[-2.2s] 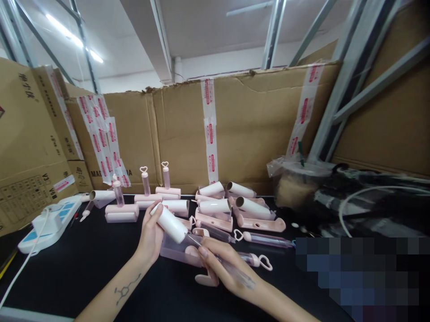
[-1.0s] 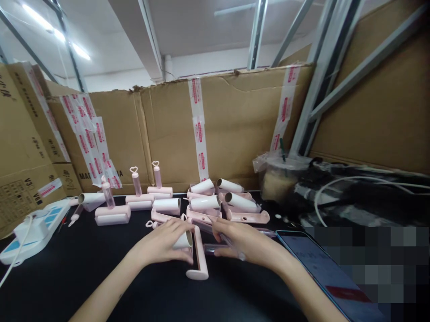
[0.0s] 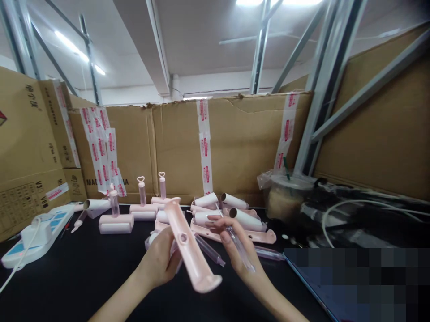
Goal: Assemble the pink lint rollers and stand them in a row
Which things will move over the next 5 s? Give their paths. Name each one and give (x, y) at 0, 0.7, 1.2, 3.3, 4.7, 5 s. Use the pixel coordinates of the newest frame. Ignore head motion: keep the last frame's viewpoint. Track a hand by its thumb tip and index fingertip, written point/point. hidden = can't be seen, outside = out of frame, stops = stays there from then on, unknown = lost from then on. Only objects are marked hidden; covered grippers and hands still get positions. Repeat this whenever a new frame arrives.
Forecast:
clear-handled screwdriver: (239, 248) (235, 269) (244, 256) (267, 275) hidden (246, 242)
white lint roll: (169, 244) (146, 247) stops
translucent purple roller cover: (169, 260) (141, 268) stops
pink roller frame: (189, 246) (221, 256) (225, 250) (245, 257) hidden (242, 253)
roller handle with heart loop: (171, 248) (182, 263) (199, 247) (208, 258) hidden (131, 214)
left hand: (181, 248)/(185, 233) (204, 269)/(200, 257) (210, 262)/(206, 232) (210, 264)/(206, 244) (160, 211)/(156, 218) (136, 216)/(132, 214)
right hand: (223, 231)/(218, 226) (210, 258)/(206, 241) (214, 241)/(209, 226) (222, 257)/(228, 251) unknown

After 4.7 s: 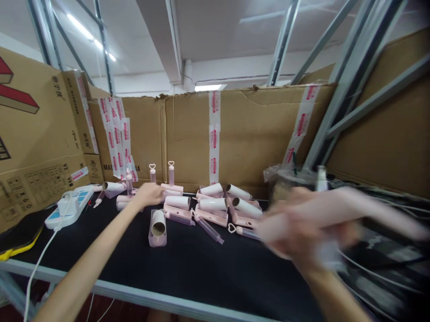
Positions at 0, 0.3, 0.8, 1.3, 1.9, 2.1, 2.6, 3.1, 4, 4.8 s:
clear-handled screwdriver: hidden (245, 221) (121, 234) (190, 211) (223, 228) (226, 223) (193, 239) (212, 230) (227, 225) (253, 237)
white lint roll: (158, 223) (158, 223) (158, 223) (158, 223) (184, 215) (184, 213) (182, 210) stops
translucent purple roller cover: (158, 238) (158, 238) (158, 238) (158, 238) (187, 226) (188, 223) (181, 221) stops
pink roller frame: hidden (240, 226) (130, 229) (142, 242) (180, 234) (181, 232) (171, 220) stops
roller handle with heart loop: hidden (151, 192) (120, 253) (139, 257) (181, 246) (182, 245) (171, 226) stops
white lint roll: (124, 206) (124, 206) (124, 206) (124, 206) (124, 206) (124, 206) (133, 207) (132, 210) (224, 237) (198, 208)
pink roller frame: (125, 199) (125, 199) (125, 199) (125, 199) (125, 199) (125, 199) (132, 200) (131, 202) (214, 240) (196, 219)
translucent purple roller cover: (124, 208) (124, 208) (124, 208) (124, 208) (124, 208) (124, 208) (133, 209) (132, 213) (232, 243) (222, 242)
roller handle with heart loop: (129, 184) (129, 184) (129, 184) (129, 184) (129, 184) (129, 184) (130, 185) (129, 184) (183, 256) (189, 244)
left hand: (172, 194)/(168, 200) (152, 197)/(148, 195) (115, 258)/(126, 247) (143, 258)/(147, 222) (188, 251)/(188, 213) (188, 251)/(189, 210) (132, 196)/(117, 183) (134, 212)/(130, 198) (206, 237)/(209, 224) (182, 205)/(202, 215)

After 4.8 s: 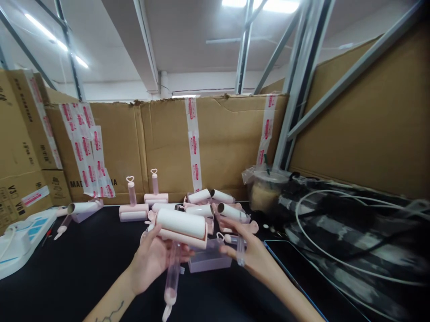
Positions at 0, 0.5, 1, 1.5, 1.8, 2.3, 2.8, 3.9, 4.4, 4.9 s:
clear-handled screwdriver: (241, 249) (217, 246) (246, 250) (214, 293) (216, 299) (201, 285) (218, 265) (270, 265) (218, 228) (258, 248)
white lint roll: (181, 224) (178, 269) (177, 273) (168, 280) (169, 278) (169, 276) (163, 255) (155, 242) (160, 251) (154, 237)
pink roller frame: (180, 239) (189, 285) (189, 277) (179, 281) (181, 278) (183, 273) (178, 251) (170, 242) (194, 275) (235, 278)
translucent purple roller cover: (210, 259) (208, 255) (206, 248) stops
roller handle with heart loop: (173, 279) (209, 313) (211, 294) (194, 287) hidden hidden hidden (238, 236) (214, 227) (251, 245)
left hand: (163, 223)/(186, 233) (176, 245)/(188, 240) (192, 265)/(190, 239) (179, 242)/(180, 245) (182, 250)/(177, 246) (176, 238)/(174, 243) (166, 225)/(161, 218) (161, 214)/(155, 206) (168, 227)/(164, 216) (164, 221)/(154, 211)
right hand: (217, 250)/(217, 223) (192, 227)/(191, 234) (226, 231)/(220, 251) (193, 270)/(192, 274) (199, 277)/(195, 279) (187, 279)/(189, 271) (194, 259)/(192, 233) (236, 243)/(237, 238) (200, 227)/(209, 230) (245, 247)/(257, 256)

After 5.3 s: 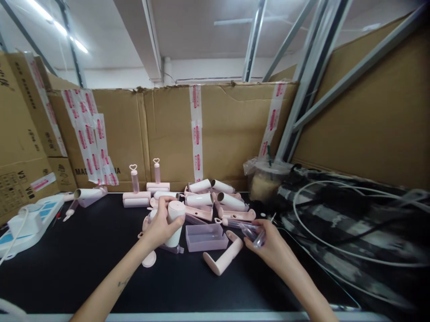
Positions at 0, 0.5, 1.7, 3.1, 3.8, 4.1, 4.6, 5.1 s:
clear-handled screwdriver: (258, 238) (269, 236) (224, 232) (247, 265) (227, 244) (199, 206) (244, 201) (221, 212)
white lint roll: (175, 224) (197, 227) (214, 235) (205, 227) (197, 224) stops
pink roller frame: (227, 256) (227, 256) (227, 256) (226, 263) (234, 273) stops
roller handle with heart loop: (247, 231) hidden hidden hidden hidden (264, 255) stops
white lint roll: (136, 202) (136, 202) (136, 202) (136, 202) (137, 206) (150, 204) (207, 209) (187, 218)
pink roller frame: (136, 195) (136, 195) (136, 195) (136, 195) (135, 199) (149, 195) (212, 194) (195, 207)
translucent purple roller cover: (136, 205) (136, 205) (136, 205) (136, 205) (137, 209) (150, 209) (183, 254) (185, 263)
roller handle with heart loop: (135, 180) (135, 180) (135, 180) (135, 180) (131, 184) (144, 173) (253, 174) (228, 188)
left hand: (181, 215)/(175, 202) (210, 232)/(202, 218) (148, 263)/(149, 260) (206, 238)/(202, 212) (137, 207)/(132, 198) (148, 207)/(146, 188) (178, 264)/(176, 230) (191, 216)/(182, 197)
right hand: (243, 234)/(252, 226) (251, 216)/(237, 207) (212, 233)/(215, 221) (230, 263)/(228, 245) (205, 224)/(204, 230) (180, 202)/(180, 185) (217, 185)/(214, 188) (201, 195)/(199, 198)

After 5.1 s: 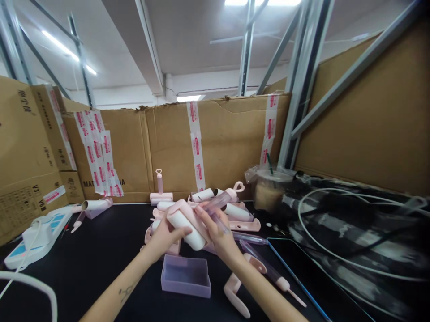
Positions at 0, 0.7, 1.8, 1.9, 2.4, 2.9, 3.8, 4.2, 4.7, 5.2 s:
clear-handled screwdriver: (218, 222) (212, 267) (213, 267) (213, 267) (199, 241) (232, 221) (222, 235) (222, 236) stops
white lint roll: (186, 229) (159, 217) (159, 222) (154, 223) (154, 221) (168, 213) (169, 239) stops
pink roller frame: (193, 217) (171, 211) (173, 219) (167, 220) (169, 220) (200, 190) (193, 213) stops
roller handle with heart loop: (223, 199) hidden (197, 217) (193, 214) (184, 221) (215, 207) (206, 216) (202, 220) stops
left hand: (190, 226)/(182, 208) (170, 218)/(160, 202) (164, 208)/(161, 199) (159, 205)/(157, 198) (152, 200)/(149, 195) (176, 216)/(168, 202) (180, 247)/(181, 233) (177, 246)/(183, 231) (176, 244)/(184, 231) (175, 246)/(184, 235)
right hand: (199, 206)/(197, 208) (189, 250)/(183, 249) unknown

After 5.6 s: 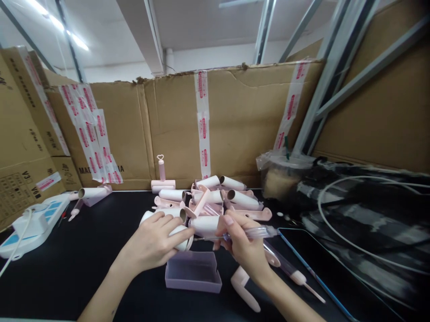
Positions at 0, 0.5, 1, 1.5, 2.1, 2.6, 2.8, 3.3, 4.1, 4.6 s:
clear-handled screwdriver: (249, 234) (252, 235) (250, 247) (234, 230) (241, 229) (249, 216) (250, 215) (262, 216) (203, 186) (222, 186)
white lint roll: (171, 233) (168, 215) (172, 228) (168, 227) (171, 230) (173, 233) (191, 255) (195, 266) (197, 265) (199, 265)
pink roller frame: (201, 203) (201, 203) (201, 203) (201, 203) (201, 203) (201, 203) (201, 203) (201, 203) (199, 193) (200, 182)
translucent purple roller cover: (193, 272) (193, 272) (193, 272) (193, 272) (193, 272) (193, 272) (193, 272) (199, 284) (207, 281) (208, 283)
roller handle with heart loop: (212, 211) (212, 211) (212, 211) (212, 211) (212, 211) (212, 211) (212, 211) (212, 211) (210, 204) (210, 200)
round pink end cap: (189, 242) (199, 273) (199, 273) (199, 273) (199, 273) (199, 273) hidden hidden hidden hidden
left hand: (175, 238)/(194, 229) (159, 201)/(161, 195) (162, 210)/(162, 206) (159, 210)/(157, 206) (162, 212)/(161, 207) (184, 234)/(176, 215) (198, 274)/(198, 243) (206, 298)/(209, 251) (195, 291)/(203, 253) (197, 300)/(201, 255)
right hand: (223, 213)/(220, 235) (225, 212)/(216, 232) (219, 222)/(214, 249) (208, 217)/(210, 246) (217, 211)/(214, 239) (231, 200)/(225, 221) (230, 200)/(223, 220) (237, 198)/(228, 218) (211, 197)/(200, 200) (208, 183)/(203, 180)

